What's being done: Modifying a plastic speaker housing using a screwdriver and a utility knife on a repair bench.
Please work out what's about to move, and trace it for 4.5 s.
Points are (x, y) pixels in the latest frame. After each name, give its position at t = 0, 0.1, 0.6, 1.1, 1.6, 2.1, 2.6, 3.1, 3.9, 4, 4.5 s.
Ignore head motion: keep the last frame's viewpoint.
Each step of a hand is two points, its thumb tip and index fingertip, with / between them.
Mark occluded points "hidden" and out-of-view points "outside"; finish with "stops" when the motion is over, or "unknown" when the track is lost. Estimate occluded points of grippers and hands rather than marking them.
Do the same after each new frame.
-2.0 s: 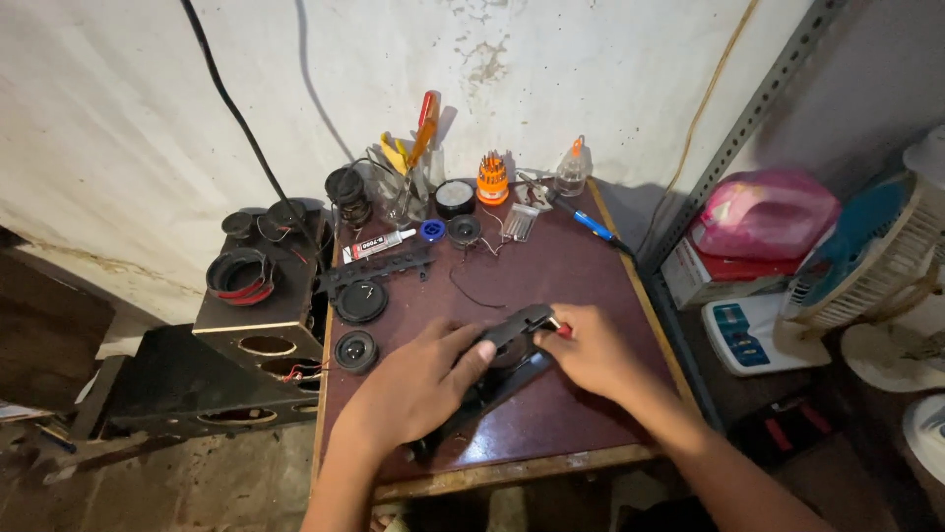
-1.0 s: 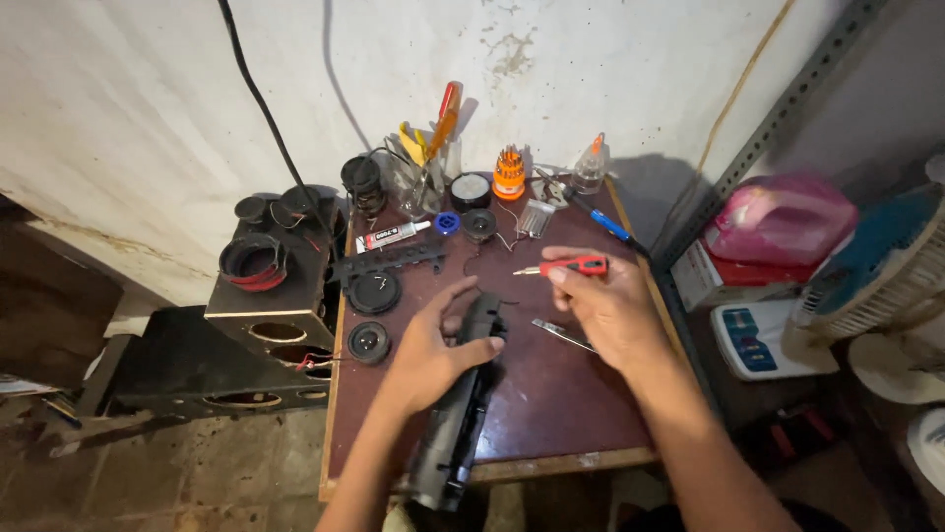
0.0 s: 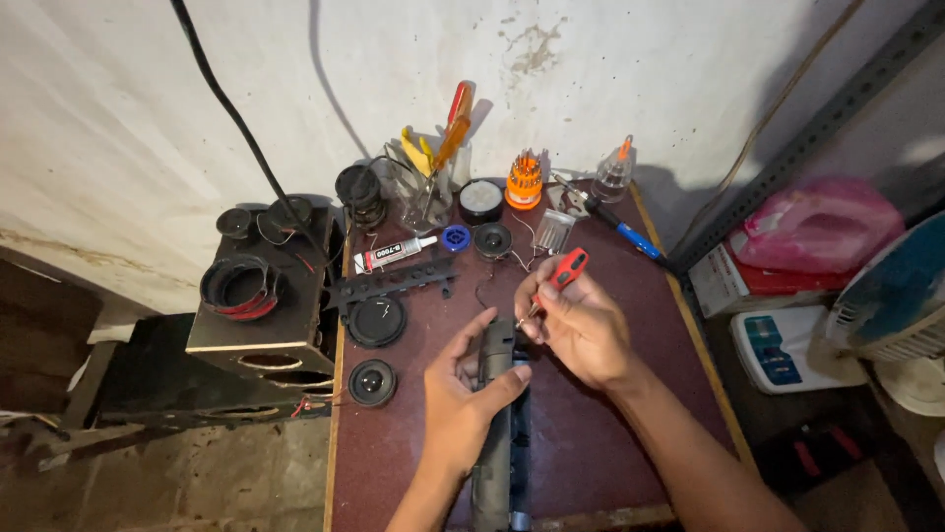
right hand: (544, 292)/(542, 282) (542, 292)/(539, 285) (536, 301)/(536, 293) (529, 306)/(534, 295) (533, 309)/(538, 297) (534, 300)/(539, 291) stops

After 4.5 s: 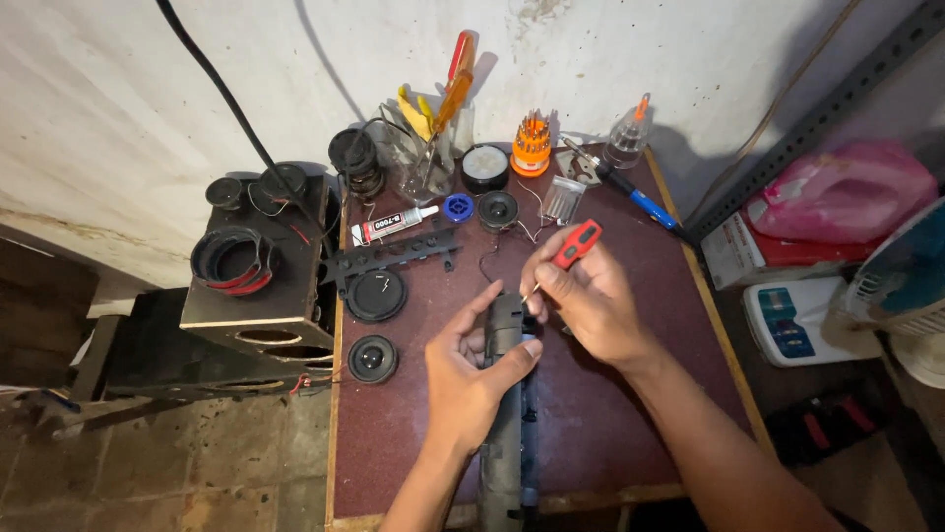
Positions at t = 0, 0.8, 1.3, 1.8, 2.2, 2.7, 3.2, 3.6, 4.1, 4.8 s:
black plastic speaker housing: (506, 415) (504, 415) (505, 415) (505, 415) (505, 415) (506, 414) (518, 420) (540, 433) (549, 430) (554, 431)
small red-handled screwdriver: (569, 254) (567, 253) (565, 257) (569, 253) (570, 255) (565, 259) (605, 236) (627, 223) (618, 229) (614, 234)
left hand: (539, 346)/(502, 283) (536, 345)/(500, 284) (538, 345)/(501, 283) (538, 345)/(501, 284) (537, 345)/(501, 283) (536, 345)/(500, 283) (543, 368)/(512, 283) (557, 421)/(535, 303) (554, 420)/(533, 305) (532, 412)/(538, 300)
right hand: (540, 271)/(544, 262) (543, 270)/(545, 259) (538, 276)/(543, 264) (542, 270)/(544, 261) (543, 273)/(548, 264) (536, 277)/(541, 265) (580, 248)/(575, 236) (610, 236)/(591, 213) (600, 245)/(578, 220) (597, 251)/(577, 230)

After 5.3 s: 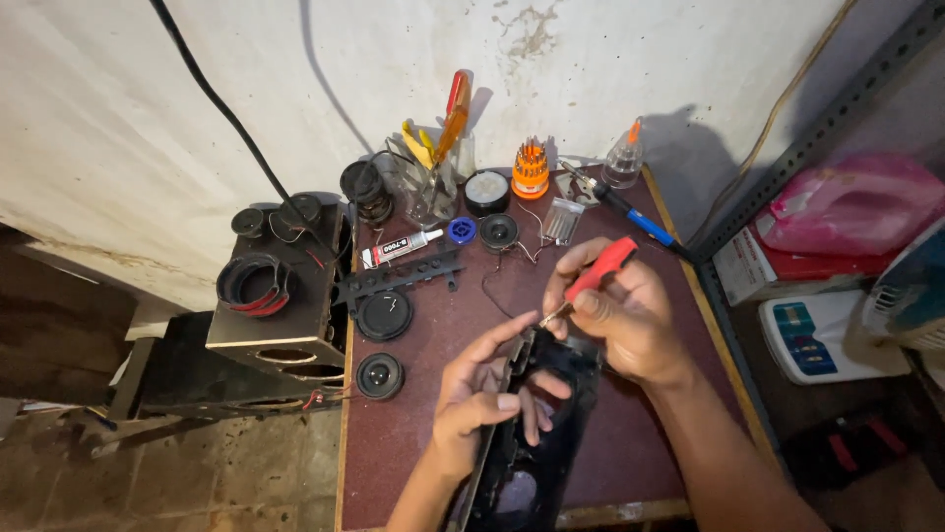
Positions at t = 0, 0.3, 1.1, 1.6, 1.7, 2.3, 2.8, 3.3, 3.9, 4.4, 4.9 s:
black plastic speaker housing: (533, 440) (553, 443) (528, 443) (526, 450) (526, 451) (524, 451) (526, 453) (526, 454) (525, 454) (517, 452) (514, 458)
small red-handled screwdriver: (594, 275) (607, 266) (593, 272) (563, 300) (563, 301) (555, 309) (556, 312) (555, 312) (582, 247) (555, 297) (562, 295)
left hand: (516, 407)/(535, 315) (527, 441)/(558, 339) (502, 403)/(557, 328) (505, 405)/(551, 330) (506, 406)/(550, 331) (512, 406)/(551, 336) (515, 408)/(548, 339) (514, 406)/(552, 344) (524, 401)/(561, 345) (516, 358)/(544, 346) (491, 360)/(544, 350)
right hand: (579, 300)/(566, 272) (603, 289)/(581, 265) (570, 305)/(558, 304) (555, 337)/(545, 321) (552, 337)/(542, 324) (548, 343)/(540, 330) (545, 350)/(534, 339) (545, 356)/(538, 339) (568, 268)/(558, 250) (549, 323)/(576, 307) (573, 351)/(604, 339)

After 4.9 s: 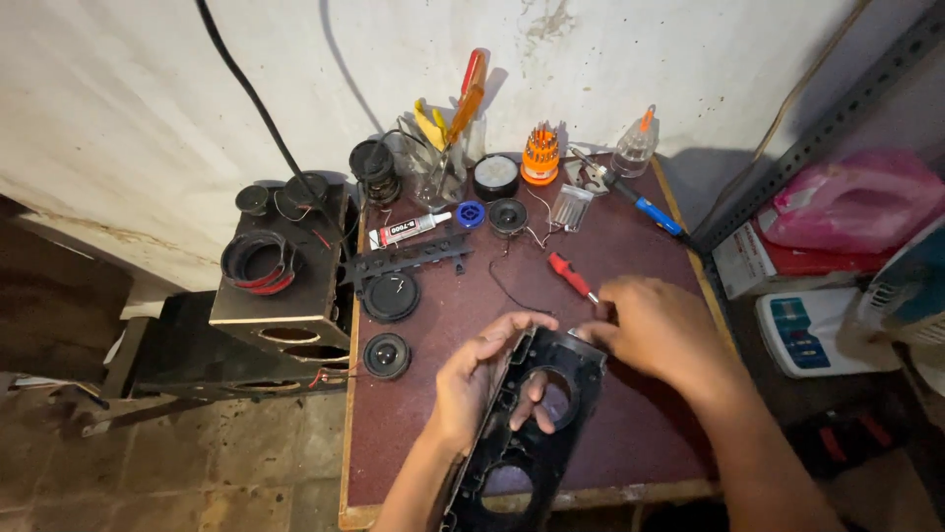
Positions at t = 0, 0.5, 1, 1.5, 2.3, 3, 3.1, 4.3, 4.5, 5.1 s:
small red-handled screwdriver: (573, 278) (573, 278) (622, 245) (570, 276) stops
slim metal utility knife: (607, 339) (599, 334) (673, 255) (610, 286) (541, 324) stops
left hand: (503, 339)/(556, 331) (508, 339)/(548, 327) (519, 330)/(551, 326) stops
right hand: (579, 336)/(611, 325) (601, 336)/(619, 337) (623, 264)/(652, 269) (583, 295)/(588, 280) (557, 332)/(547, 312) (556, 335)/(546, 317) (555, 339)/(544, 322) (560, 349)/(549, 329) stops

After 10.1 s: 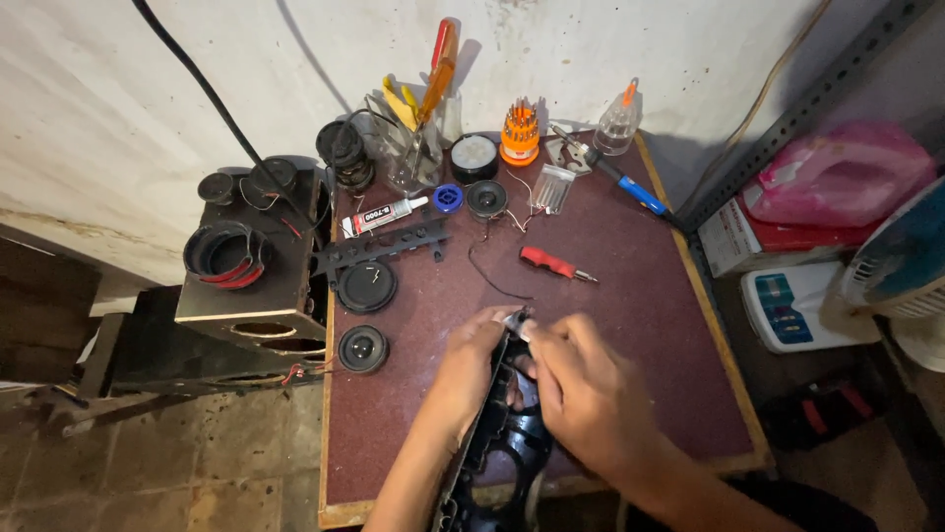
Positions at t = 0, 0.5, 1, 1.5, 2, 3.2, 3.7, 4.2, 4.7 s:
slim metal utility knife: (520, 325) (520, 324) (516, 330) (555, 315) (620, 338) (627, 351) (629, 342) (631, 342) (635, 354)
left hand: (507, 317)/(528, 316) (509, 316)/(529, 320) (506, 315)/(528, 313) (510, 323)/(536, 310) (517, 319)/(523, 314) (523, 320)/(530, 314) (526, 321)/(533, 314) stops
right hand: (543, 350)/(525, 328) (539, 342)/(527, 322) (540, 349)/(526, 328) (575, 327)/(546, 306) (558, 327)/(547, 328) (547, 346)/(553, 363) (557, 323)/(558, 330) (561, 325)/(564, 336) (551, 343)/(562, 345)

